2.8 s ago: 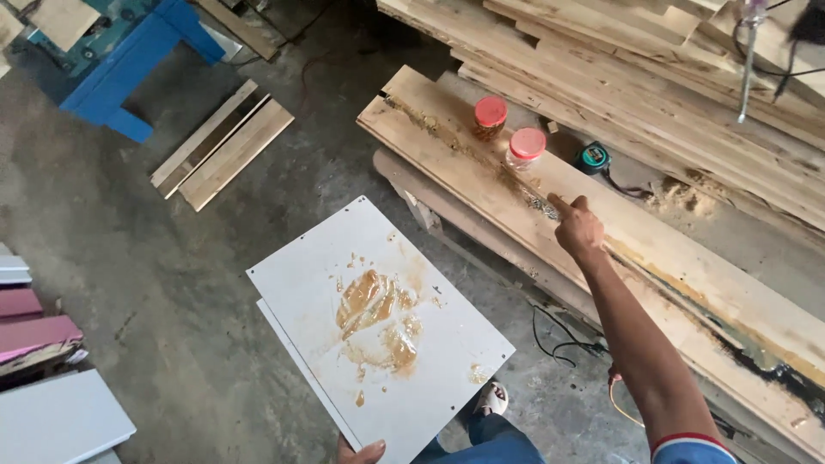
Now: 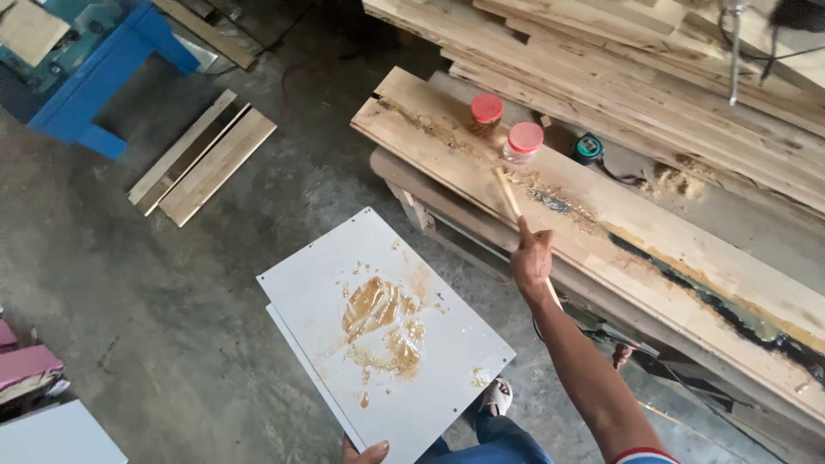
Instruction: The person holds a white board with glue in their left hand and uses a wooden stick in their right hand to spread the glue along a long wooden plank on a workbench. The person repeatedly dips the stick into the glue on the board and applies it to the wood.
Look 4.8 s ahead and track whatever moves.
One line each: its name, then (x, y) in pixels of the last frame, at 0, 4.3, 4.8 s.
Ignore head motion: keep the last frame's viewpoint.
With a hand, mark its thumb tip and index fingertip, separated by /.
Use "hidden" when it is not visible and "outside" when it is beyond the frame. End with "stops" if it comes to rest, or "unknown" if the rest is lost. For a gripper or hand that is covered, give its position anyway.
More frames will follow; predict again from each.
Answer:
long thin wooden stick: (532, 249) outside outside
right hand: (523, 237)/(520, 218) outside outside

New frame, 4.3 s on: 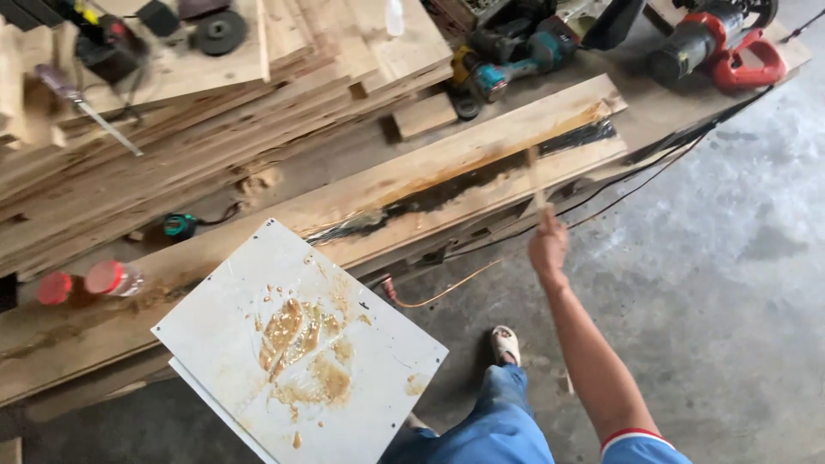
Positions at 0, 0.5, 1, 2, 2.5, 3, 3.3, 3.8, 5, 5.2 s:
white glue-smeared board: hidden hidden (383, 346) (315, 359) (261, 381) (278, 348) (314, 323) (392, 383) (416, 387) (419, 395)
long thin wooden stick: (550, 258) (626, 226) (587, 264) (451, 268) (393, 317) (401, 332) (456, 301) (525, 161) (518, 186) (524, 205)
right hand: (542, 229)/(551, 200) (616, 194)/(623, 172) (565, 243)/(558, 211) (404, 275)/(372, 269) (363, 320)/(320, 317) (370, 340)/(341, 327) (423, 316)/(397, 312) (479, 176)/(456, 170) (476, 196)/(458, 187) (481, 201)/(464, 192)

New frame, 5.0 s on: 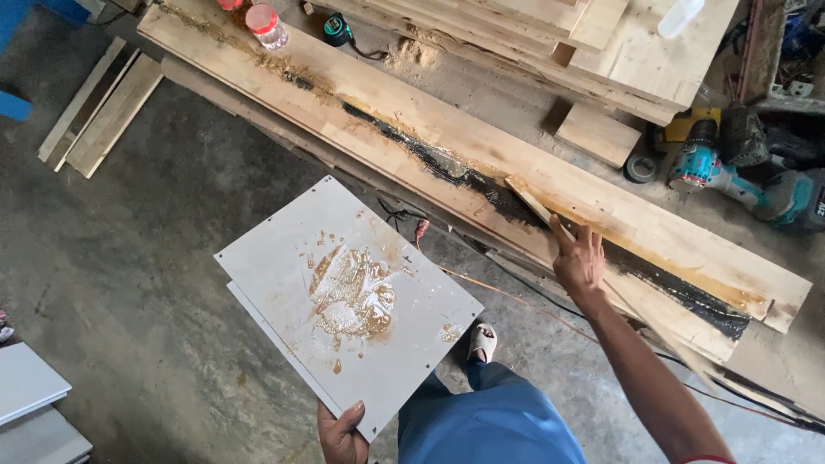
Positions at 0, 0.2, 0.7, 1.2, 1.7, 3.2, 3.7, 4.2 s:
white glue-smeared board: (348, 302) (344, 308) (311, 303) (291, 299) (303, 292) (306, 291) (309, 295) (299, 301)
long thin wooden stick: (596, 271) (579, 288) (503, 284) (506, 283) (524, 305) (510, 281) (538, 297) (469, 274)
left hand: (359, 403)/(329, 370) (357, 405)/(327, 373) (314, 407)/(287, 370) (280, 397)/(264, 361) (279, 387)/(268, 349) (286, 387)/(272, 349) (288, 395)/(273, 353) (281, 405)/(267, 364)
right hand: (555, 239)/(551, 216) (552, 246)/(549, 225) (496, 255)/(504, 220) (495, 267)/(504, 226) (515, 293)/(532, 253) (505, 257)/(514, 227) (528, 285)/(546, 243) (458, 242)/(457, 217)

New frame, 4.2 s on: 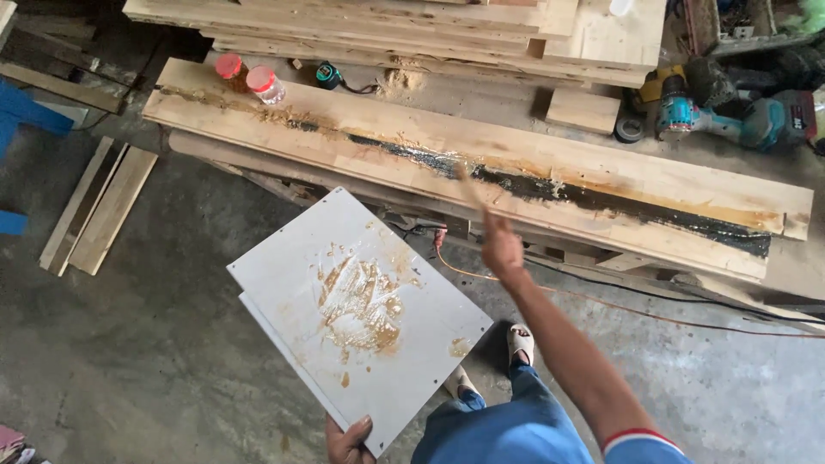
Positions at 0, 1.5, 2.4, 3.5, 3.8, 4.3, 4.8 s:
white glue-smeared board: (358, 316) (355, 314) (416, 333) (430, 358) (428, 344) (512, 350) (587, 375)
long thin wooden stick: (508, 258) (549, 285) (600, 270) (623, 258) (638, 241) (692, 218) (688, 204)
left hand: (368, 418)/(340, 386) (354, 414)/(333, 380) (435, 440)/(399, 409) outside/(419, 438) outside/(418, 426) outside/(526, 451) outside
right hand: (490, 230)/(483, 208) (544, 245)/(562, 220) (584, 253)/(587, 214) (605, 235)/(586, 207) (603, 231)/(591, 200) (651, 212)/(621, 192) (648, 210)/(619, 190)

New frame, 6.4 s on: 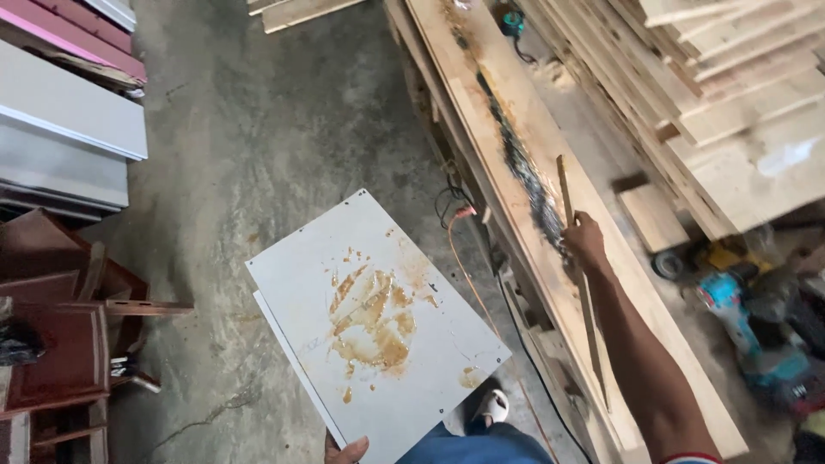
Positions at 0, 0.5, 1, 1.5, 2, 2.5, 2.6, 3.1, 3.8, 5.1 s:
white glue-smeared board: hidden hidden (261, 112) outside outside outside outside outside outside outside
long thin wooden stick: (581, 271) (500, 210) (460, 171) (426, 104) (389, 68) (397, 23) (399, 23) (409, 18) outside (411, 65)
right hand: (569, 224)/(569, 214) (489, 182)/(495, 176) (460, 145)/(473, 135) (431, 95)/(447, 74) (395, 60)/(423, 50) (406, 12)/(422, 2) (406, 11)/(423, 2) (414, 7)/outside outside (421, 58)/(436, 44)

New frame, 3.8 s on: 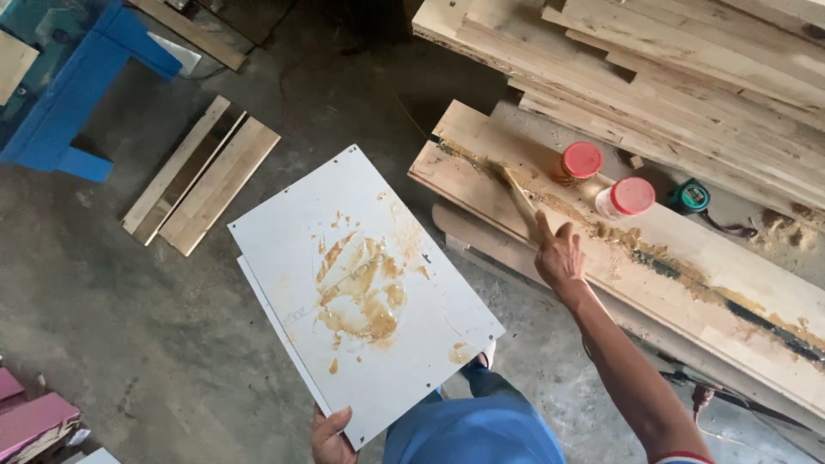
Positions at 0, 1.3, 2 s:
white glue-smeared board: (363, 293) (363, 294) (387, 304)
long thin wooden stick: (561, 264) (633, 351) (635, 340)
right hand: (544, 237)/(534, 210) (633, 331)/(640, 301) (630, 327)/(630, 285)

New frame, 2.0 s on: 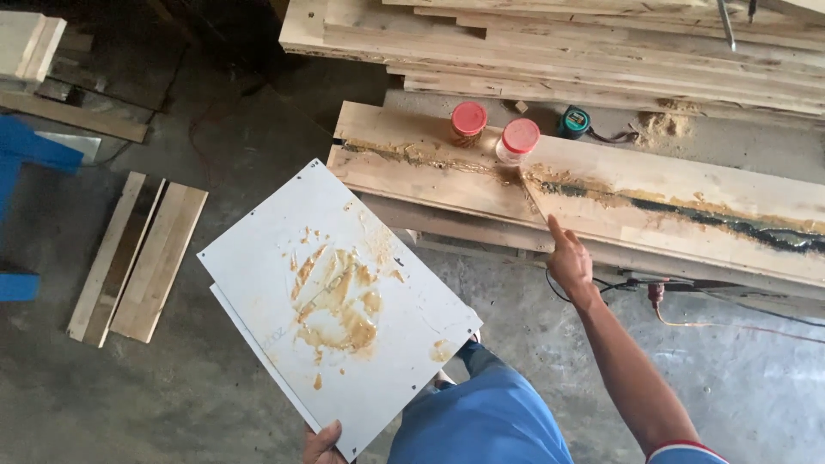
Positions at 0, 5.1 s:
long thin wooden stick: (571, 262) (658, 289)
right hand: (563, 252)/(552, 215) (633, 275)/(609, 244)

